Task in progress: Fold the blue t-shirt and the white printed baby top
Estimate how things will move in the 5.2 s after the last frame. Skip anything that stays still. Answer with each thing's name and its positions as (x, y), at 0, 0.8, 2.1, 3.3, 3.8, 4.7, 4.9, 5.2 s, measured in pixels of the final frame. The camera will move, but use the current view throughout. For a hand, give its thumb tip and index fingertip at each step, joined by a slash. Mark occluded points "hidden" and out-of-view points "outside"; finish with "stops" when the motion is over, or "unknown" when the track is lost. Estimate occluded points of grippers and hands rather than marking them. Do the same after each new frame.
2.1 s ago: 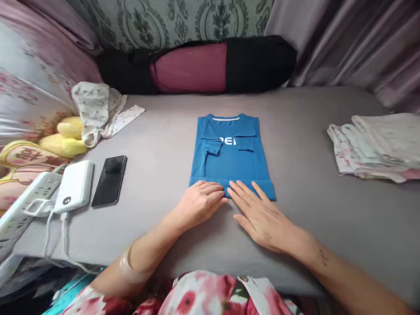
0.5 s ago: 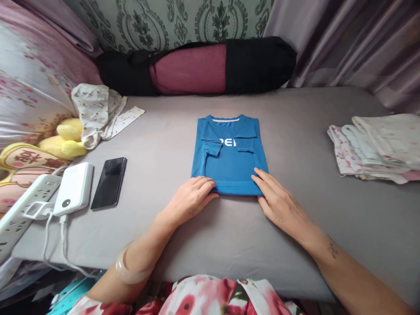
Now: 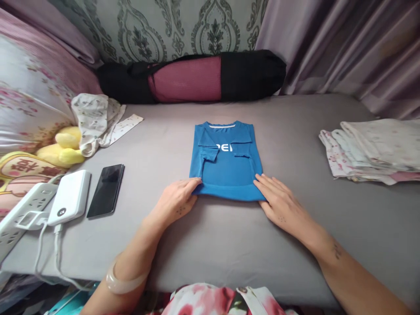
left hand: (191, 194)/(203, 183) (187, 202)/(201, 198) (196, 145)/(199, 147) (217, 150)/(212, 142) (223, 158)/(218, 148) (221, 151)/(221, 141) (218, 147)/(214, 138) unknown
right hand: (265, 198)/(252, 182) (286, 202)/(259, 194) (255, 145)/(255, 146) (234, 147)/(235, 138) (227, 157)/(227, 145) (224, 153)/(223, 142) (228, 150)/(230, 138) (228, 152)/(231, 140)

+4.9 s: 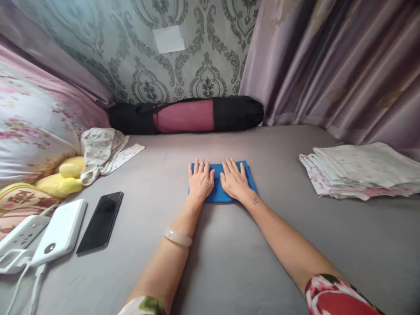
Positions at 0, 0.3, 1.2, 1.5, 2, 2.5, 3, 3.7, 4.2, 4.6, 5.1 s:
right hand: (222, 174)/(223, 163) (223, 176)/(225, 165) (234, 171)/(239, 162) (234, 174)/(239, 164) (232, 177)/(237, 166) (217, 184)/(222, 173) (199, 181)/(205, 169) (192, 177)/(198, 166) (190, 178)/(196, 166) (185, 175)/(190, 165) (181, 184)/(186, 170)

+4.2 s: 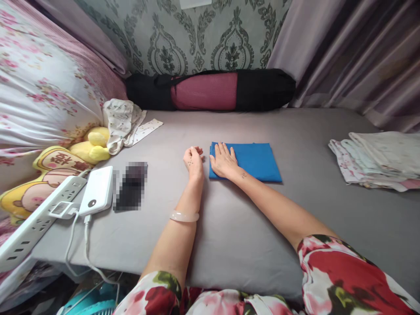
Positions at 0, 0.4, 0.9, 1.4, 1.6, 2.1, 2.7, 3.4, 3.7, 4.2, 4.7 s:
left hand: (192, 146)/(199, 148) (188, 148)/(195, 148) (188, 148)/(195, 148) (193, 146)/(198, 147) (212, 152)/(213, 144) (223, 161)/(226, 153) (233, 165)/(228, 154) (235, 166)/(229, 153) (235, 166)/(229, 154) (234, 166)/(228, 154) (226, 158)/(226, 151)
right hand: (211, 156)/(216, 145) (205, 153)/(210, 144) (203, 161)/(207, 148) (208, 162)/(209, 150) (222, 156)/(223, 145) (227, 156)/(229, 146) (240, 155)/(244, 145) (252, 152)/(259, 144) (252, 151)/(258, 144) (256, 158)/(260, 148) (235, 164)/(240, 151)

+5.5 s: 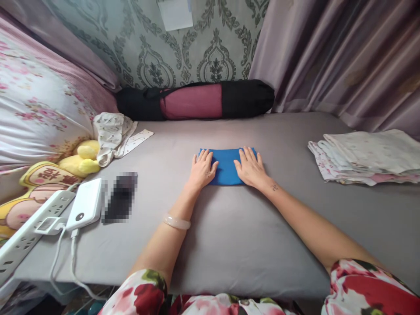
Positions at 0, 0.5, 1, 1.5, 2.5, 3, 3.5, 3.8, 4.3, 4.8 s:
blue t-shirt: (228, 166) (228, 166) (231, 167) (231, 167) (232, 165) (235, 155) (234, 144) (231, 155) (231, 161) (231, 162)
left hand: (217, 163)/(214, 153) (217, 158)/(215, 156) (210, 151)/(210, 151) (211, 153)/(210, 152) (213, 147)/(212, 143) (211, 136)/(212, 134) (206, 139)/(212, 137) (205, 163)/(212, 160) (204, 176)/(214, 174) (219, 163)/(220, 163)
right hand: (236, 161)/(240, 150) (239, 159)/(241, 154) (243, 147)/(243, 151) (242, 149)/(241, 149) (250, 147)/(247, 145) (259, 139)/(252, 137) (257, 136)/(253, 139) (258, 160)/(252, 161) (257, 173)/(245, 172) (249, 168)/(239, 169)

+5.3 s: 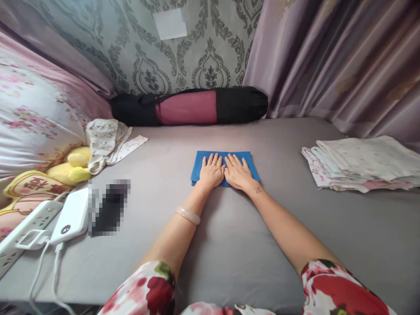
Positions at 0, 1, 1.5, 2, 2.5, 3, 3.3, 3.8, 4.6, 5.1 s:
left hand: (224, 166)/(222, 158) (224, 162)/(223, 155) (205, 158)/(208, 150) (213, 158)/(212, 151) (217, 163)/(212, 154) (214, 161)/(206, 153) (213, 159)/(205, 152) (211, 160)/(204, 154) (169, 155)/(176, 152) (156, 159)/(162, 154)
right hand: (226, 169)/(226, 159) (227, 165)/(224, 155) (213, 161)/(218, 153) (224, 158)/(228, 150) (229, 163)/(232, 153) (237, 161)/(243, 153) (239, 160)/(245, 152) (239, 161)/(246, 154) (227, 164)/(234, 155) unknown

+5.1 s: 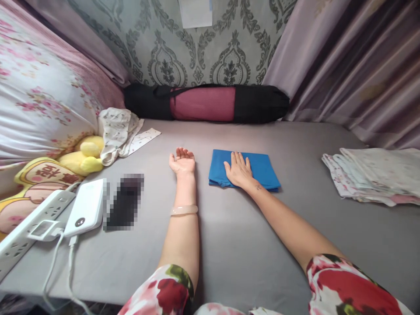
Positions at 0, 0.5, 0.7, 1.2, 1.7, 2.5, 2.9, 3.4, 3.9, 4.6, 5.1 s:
left hand: (171, 154)/(178, 150) (172, 154)/(179, 149) (172, 153)/(179, 149) (172, 153)/(179, 149) (176, 153)/(181, 148) (179, 151)/(186, 149) (180, 151)/(186, 149) (182, 150)/(187, 149) (184, 150)/(188, 149) (211, 158)/(209, 159) (216, 167)/(213, 167)

